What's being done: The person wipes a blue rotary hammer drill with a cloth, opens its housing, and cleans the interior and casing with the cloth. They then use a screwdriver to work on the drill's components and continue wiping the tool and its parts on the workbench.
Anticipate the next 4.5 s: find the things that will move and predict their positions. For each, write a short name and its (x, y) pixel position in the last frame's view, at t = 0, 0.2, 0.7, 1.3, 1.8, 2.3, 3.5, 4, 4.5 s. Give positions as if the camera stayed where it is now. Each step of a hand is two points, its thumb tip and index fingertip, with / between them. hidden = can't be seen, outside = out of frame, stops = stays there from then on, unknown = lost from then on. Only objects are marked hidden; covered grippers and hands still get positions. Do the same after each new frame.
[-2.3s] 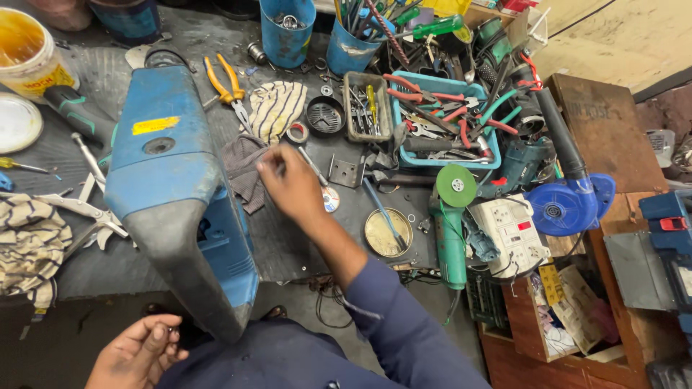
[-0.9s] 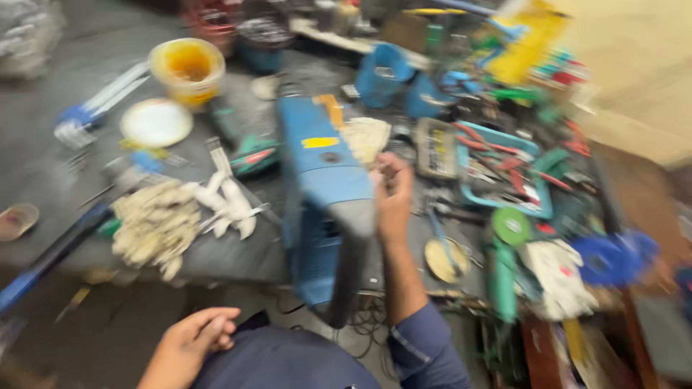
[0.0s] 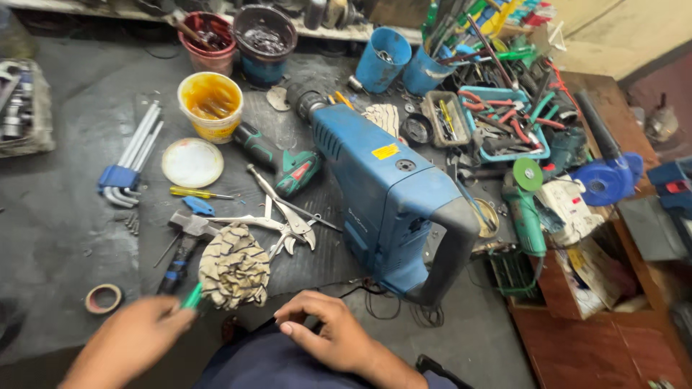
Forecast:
green-handled screwdriver: (194, 296) (166, 328) (362, 294) (442, 326) (458, 331) (424, 327) (452, 313) (449, 314) (448, 309)
small dark screw: hidden hidden hidden (378, 297) (392, 311) (371, 292) (406, 260) stops
left hand: (194, 312)/(179, 317) (190, 346)/(178, 349) (274, 285)/(287, 267) (374, 295)/(376, 287) (390, 314)/(395, 307) (369, 283)/(373, 278) (418, 284)/(420, 294) (420, 275)/(424, 294) (420, 277)/(421, 306)
right hand: (286, 328)/(281, 317) (268, 329)/(264, 344) (356, 307)/(352, 309) (446, 339)/(451, 320) (462, 346)/(464, 327) (426, 338)/(425, 321) (456, 321)/(458, 313) (458, 347)/(477, 335) (448, 319)/(460, 320)

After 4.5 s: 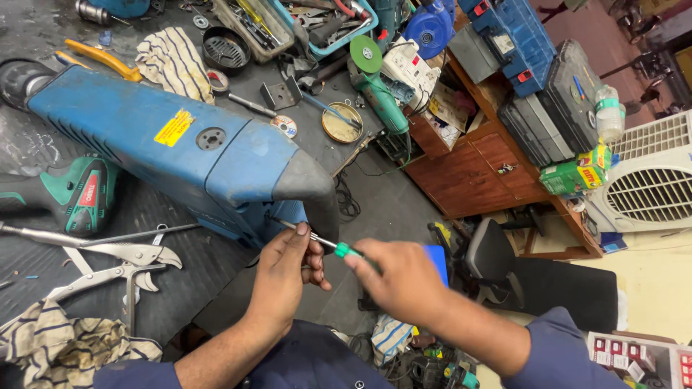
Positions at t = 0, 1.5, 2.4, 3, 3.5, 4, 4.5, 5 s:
green-handled screwdriver: (337, 249) (334, 241) (332, 244) (333, 243) (329, 250) (323, 242) (330, 244) (330, 244)
left hand: (301, 227)/(315, 253) (281, 207)/(288, 244) (313, 261)/(306, 245) (331, 258)/(319, 241) (326, 255)/(310, 223) stops
right hand: (341, 259)/(352, 251) (349, 263)/(364, 241) (336, 264)/(351, 241) (338, 262)/(354, 243) (333, 265)/(347, 252) (331, 263)/(345, 267) (334, 265)/(351, 241) (333, 260)/(351, 242)

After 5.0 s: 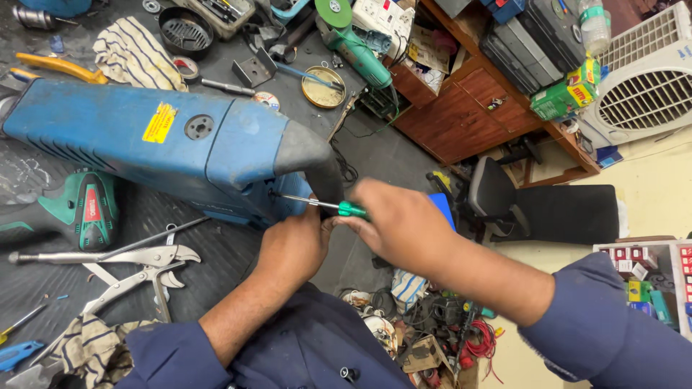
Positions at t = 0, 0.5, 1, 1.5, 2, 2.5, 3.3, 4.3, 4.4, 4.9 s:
blue rotary hammer drill: (175, 146) (177, 149) (164, 146) (181, 162) stops
green-handled screwdriver: (337, 207) (333, 214) (333, 224) (371, 225) (357, 233) (364, 237) (361, 203) (352, 186) (357, 180) (332, 177)
small dark screw: hidden hidden hidden hidden (313, 273) (320, 263) (296, 205) (319, 172) (328, 167) hidden
left hand: (333, 222)/(312, 197) (332, 224)/(315, 201) (324, 231)/(311, 205) (287, 260)/(287, 242) (303, 275)/(298, 264) (317, 269)/(313, 258) (306, 209)/(303, 202) (310, 208)/(306, 195) (334, 214)/(323, 211) (384, 205)/(377, 197)
right hand: (343, 222)/(356, 201) (331, 221)/(331, 220) (347, 239)/(330, 240) (366, 236)/(350, 220) (368, 234)/(356, 228) (374, 238)/(358, 231) (377, 208)/(372, 196) (370, 208)/(359, 181) (372, 210)/(360, 173) (396, 242)/(374, 182)

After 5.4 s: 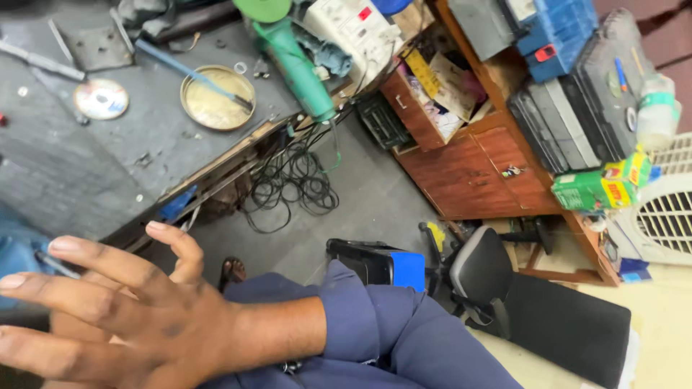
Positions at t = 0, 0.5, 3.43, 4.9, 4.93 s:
blue rotary hammer drill: (19, 254) (19, 254) (19, 254) outside outside
green-handled screwdriver: (59, 267) hidden hidden (160, 266) (162, 264)
left hand: (241, 277)/(222, 254) (161, 331)/(143, 287) unknown
right hand: outside outside/(8, 321) (148, 240)/(136, 212) (166, 283)/(174, 253) (170, 283)/(179, 254)

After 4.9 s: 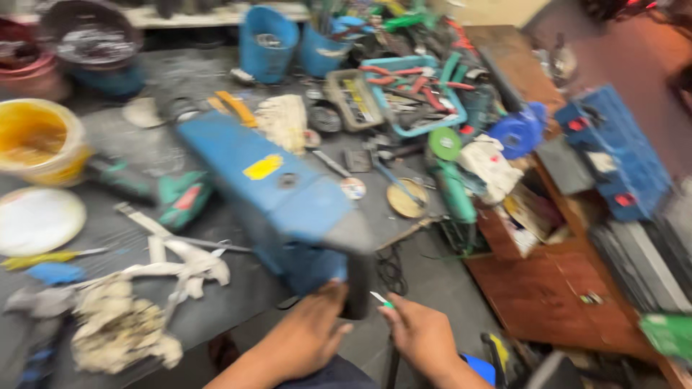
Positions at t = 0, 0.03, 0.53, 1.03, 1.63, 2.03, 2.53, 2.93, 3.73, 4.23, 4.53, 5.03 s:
blue rotary hammer drill: (281, 200) (283, 201) (283, 201) (273, 201) (281, 215) stops
green-handled screwdriver: (383, 301) (381, 301) (390, 306) (385, 309) (392, 291) (410, 282) (408, 305) (400, 342) (371, 309) (374, 295) stops
cream cloth with dark stripes: (119, 324) (119, 324) (119, 324) (119, 324) (119, 324) (145, 350) (410, 335) (422, 339) (380, 323) (377, 312) (375, 309) (371, 310)
left hand: (348, 329)/(340, 284) (348, 332)/(341, 284) (342, 346)/(348, 277) (337, 341)/(336, 291) (158, 305)/(139, 291) outside (427, 357)/(398, 301) (436, 351)/(430, 336) (380, 310)/(369, 302) (352, 350)/(349, 339) (325, 349)/(321, 337) (334, 313)/(332, 297)
right hand: (384, 313)/(393, 295) (385, 314)/(393, 296) (392, 303)/(400, 296) (393, 314)/(382, 311) (401, 290)/(380, 278) (423, 300)/(400, 263) (420, 322)/(420, 305) (453, 308)/(427, 297) (407, 367)/(417, 307) (385, 315)/(388, 291) (383, 312)/(384, 288) (380, 315)/(382, 290)

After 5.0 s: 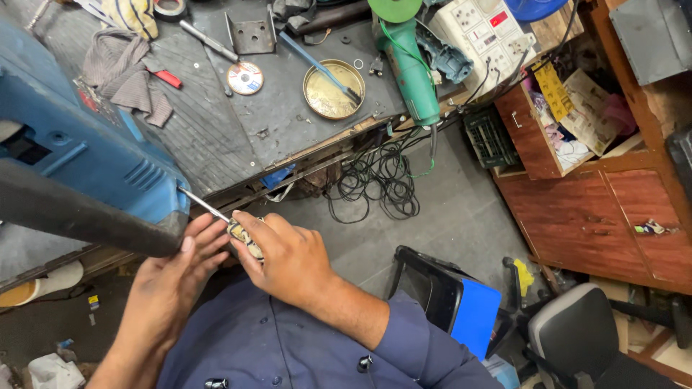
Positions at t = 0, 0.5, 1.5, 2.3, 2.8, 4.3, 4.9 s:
green-handled screwdriver: (220, 215) (207, 220) (201, 228) (210, 214) (209, 240) (210, 228) (223, 217)
cream cloth with dark stripes: (245, 238) (237, 236) (232, 259) (273, 260) (243, 292) (267, 272) (292, 251)
left hand: (189, 240)/(207, 219) (200, 216)/(217, 210) (203, 240)/(223, 236) (224, 223)/(242, 230) (206, 246)/(228, 244) (227, 240)/(248, 235) (218, 222)/(233, 226)
right hand: (235, 246)/(234, 214) (237, 251)/(228, 218) (224, 261)/(223, 240) (238, 277)/(249, 235) (231, 286)/(237, 247) (224, 252)/(235, 239) (240, 256)/(255, 237)

